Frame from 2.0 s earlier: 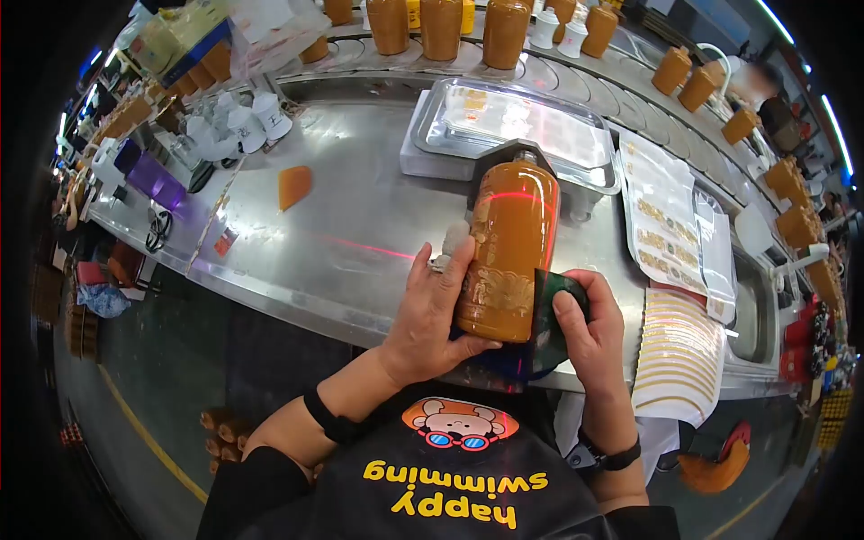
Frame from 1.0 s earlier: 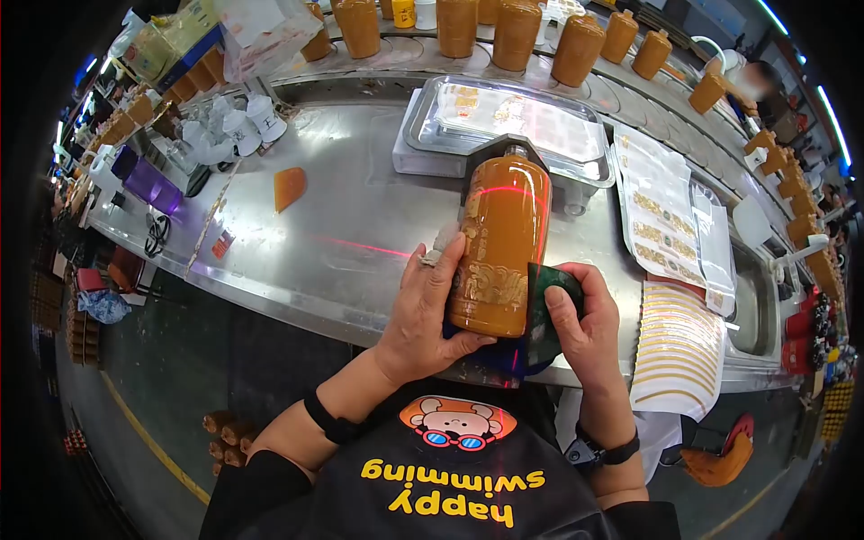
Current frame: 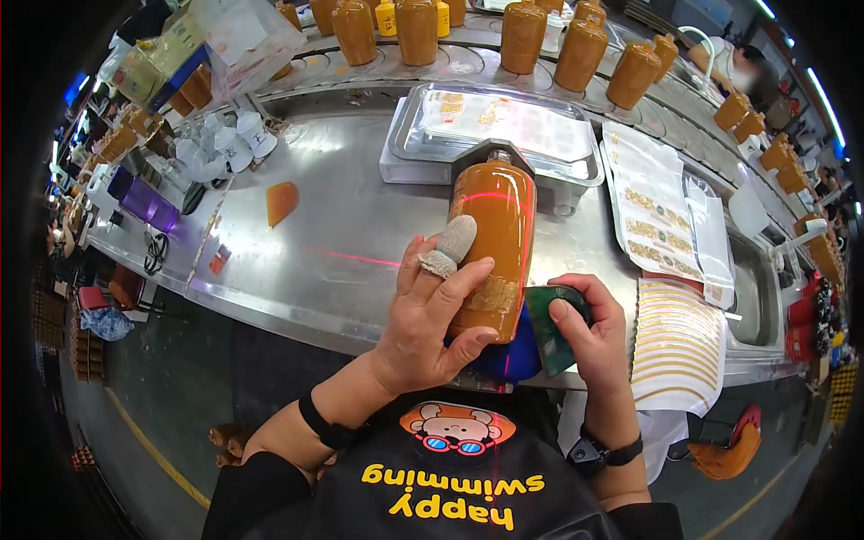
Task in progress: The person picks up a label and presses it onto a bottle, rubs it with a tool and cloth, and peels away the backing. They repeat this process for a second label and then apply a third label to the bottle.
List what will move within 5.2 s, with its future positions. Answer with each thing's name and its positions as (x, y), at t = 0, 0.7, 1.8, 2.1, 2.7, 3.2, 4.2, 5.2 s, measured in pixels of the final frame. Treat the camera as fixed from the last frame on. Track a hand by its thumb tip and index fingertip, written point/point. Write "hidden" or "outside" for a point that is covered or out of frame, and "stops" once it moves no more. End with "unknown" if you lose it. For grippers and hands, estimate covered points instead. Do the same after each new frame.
left hand: (496, 338)/(486, 261) (491, 351)/(458, 248) (505, 302)/(483, 223) (500, 349)/(493, 272) (506, 355)/(507, 291) (503, 351)/(501, 286) (501, 348)/(499, 288) (505, 350)/(508, 293)

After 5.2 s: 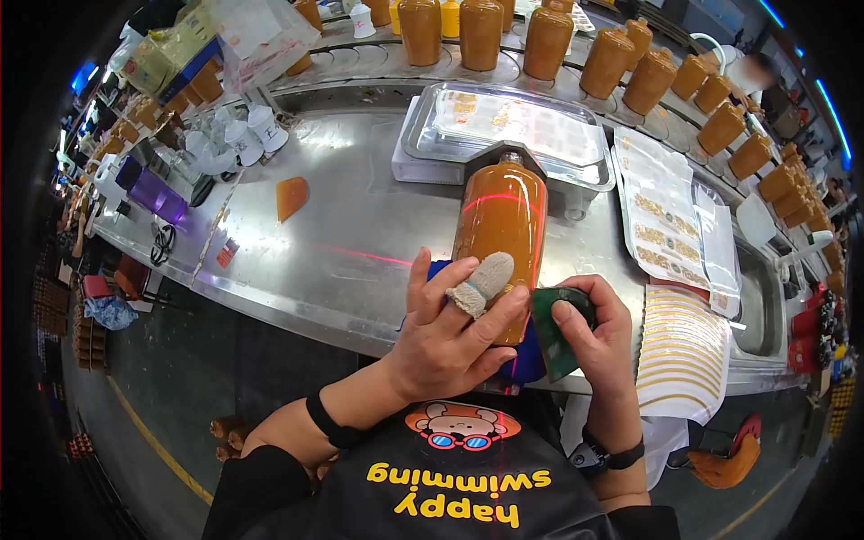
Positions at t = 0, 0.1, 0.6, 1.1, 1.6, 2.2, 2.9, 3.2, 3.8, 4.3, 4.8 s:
green plastic scraper: (556, 324) (556, 324) (553, 321) (554, 310) (556, 297) (553, 327) (554, 317) (548, 320) (554, 309) stops
left hand: (514, 352)/(519, 295) (510, 355)/(515, 300) (514, 348)/(521, 297) (516, 355)/(536, 324) (493, 346)/(475, 261) (497, 296)/(480, 226) (503, 296)/(506, 280) (490, 288)/(496, 259) (489, 291)/(472, 231) (493, 284)/(472, 224) (495, 284)/(472, 223)

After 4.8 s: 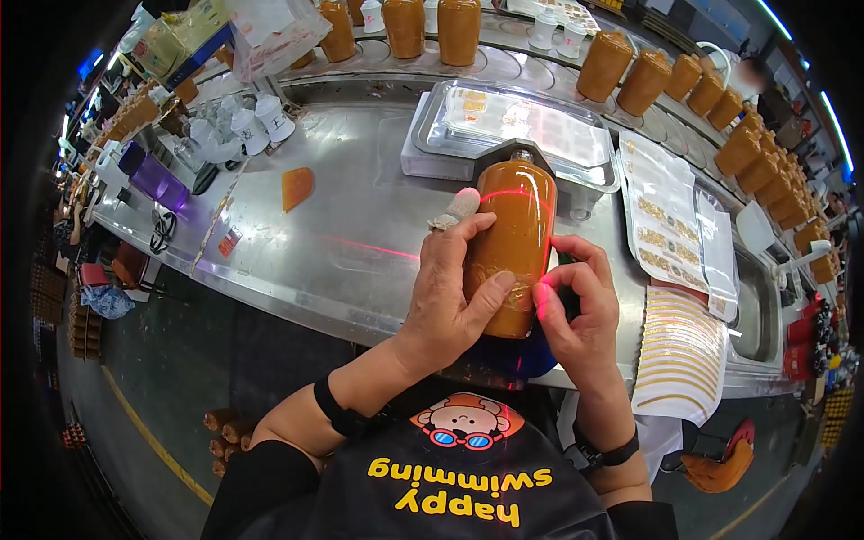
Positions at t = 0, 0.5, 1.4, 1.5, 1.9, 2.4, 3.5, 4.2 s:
left hand: (506, 278)/(485, 217) (498, 294)/(478, 233) (510, 342)/(511, 287) (510, 342)/(513, 289) (516, 348)/(535, 328) (504, 350)/(518, 331) (494, 333)/(472, 261) (522, 279)/(504, 210)
right hand: (540, 287)/(548, 284) (547, 285)/(552, 277) (548, 288)/(551, 276) (548, 287)/(551, 275) (548, 289)/(551, 277) (548, 291)/(550, 277) stops

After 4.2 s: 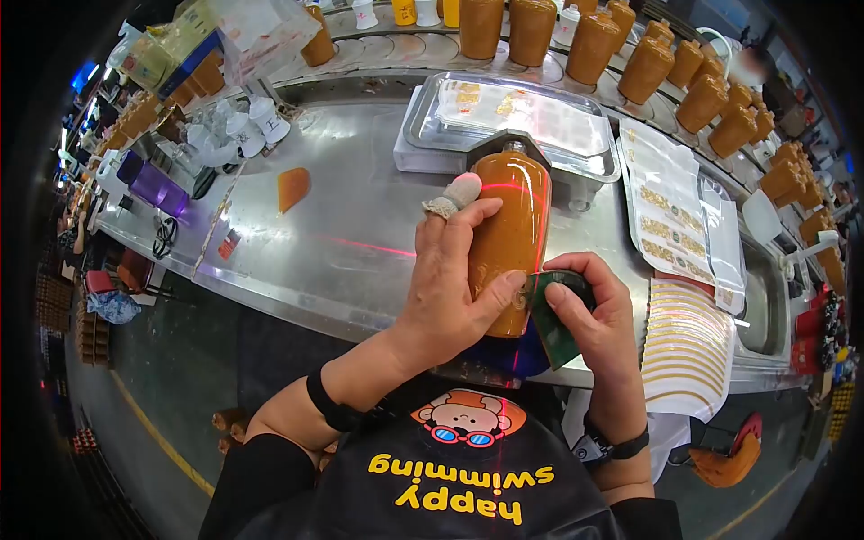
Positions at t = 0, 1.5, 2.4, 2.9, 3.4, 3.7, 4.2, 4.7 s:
green plastic scraper: (556, 312) (566, 292) (563, 287) (577, 269) (570, 270) (569, 281) (561, 280) (563, 284)
left hand: (514, 276)/(492, 204) (479, 277)/(465, 214) (483, 345)/(458, 219) (480, 294)/(465, 209) (499, 267)/(467, 192) (509, 278)/(468, 191) (482, 283)/(457, 203) (489, 345)/(454, 231)
right hand: (549, 289)/(548, 268) (526, 284)/(540, 277) (521, 278)/(535, 277) (544, 277)/(557, 282) (542, 273)/(552, 278) (532, 279)/(549, 279) (520, 289)/(546, 284) (526, 294)/(544, 284)

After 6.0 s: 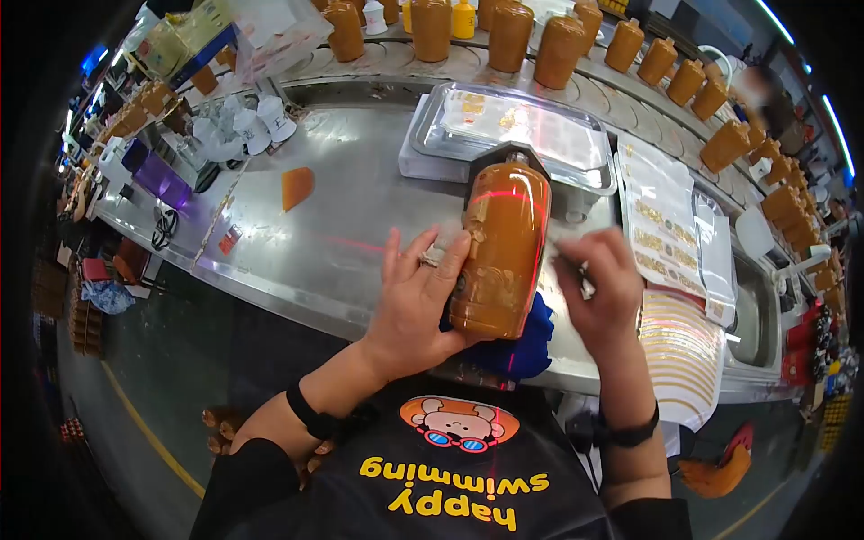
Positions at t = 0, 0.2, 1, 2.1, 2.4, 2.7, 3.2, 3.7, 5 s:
green plastic scraper: (578, 274) (546, 263) (556, 277) (559, 300) (529, 338) (549, 295) (528, 298) (547, 295) (526, 288)
left hand: (485, 333)/(461, 232) (486, 334)/(462, 234) (488, 349)/(501, 284) (485, 344)/(447, 245) stops
right hand: (542, 282)/(545, 262) (539, 267)/(548, 252) (548, 255)/(559, 247) (538, 326)/(546, 301) (521, 355)/(528, 335) (548, 283)/(556, 265) (532, 279)/(537, 278) (535, 306)/(547, 289) (510, 330)/(512, 300)

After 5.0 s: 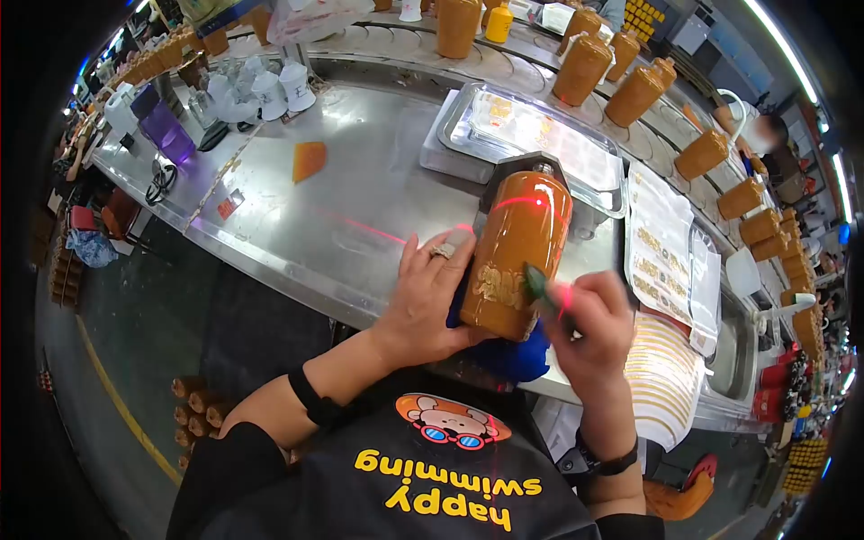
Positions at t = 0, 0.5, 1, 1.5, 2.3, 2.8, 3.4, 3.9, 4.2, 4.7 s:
brown ceramic bottle: (517, 252) (517, 252) (518, 252) (525, 255) (528, 262) (529, 263) (559, 285) (558, 285) (552, 277) (521, 257)
green plastic scraper: (548, 296) (578, 280) (589, 268) hidden hidden hidden hidden hidden hidden hidden
thin gold strip label: hidden hidden hidden (649, 414) (636, 416) (631, 418) (612, 382) (556, 362) (544, 355) (508, 330)
left hand: (491, 333)/(472, 238) (496, 337)/(483, 237) (496, 336)/(488, 234) (497, 334)/(481, 247) (496, 325)/(480, 251) (497, 329)/(481, 250) (526, 359)/(524, 274) (536, 375)/(540, 296) (525, 356)/(516, 341) (476, 330)/(463, 317)
right hand: (525, 334)/(536, 305) (551, 296)/(562, 282) (552, 279)/(564, 259) (660, 352)/(658, 328) (649, 436)/(652, 419) (643, 422)/(652, 415) (628, 400)/(634, 400) (579, 378)/(586, 375) (562, 368)/(573, 366) (533, 344)/(542, 347)

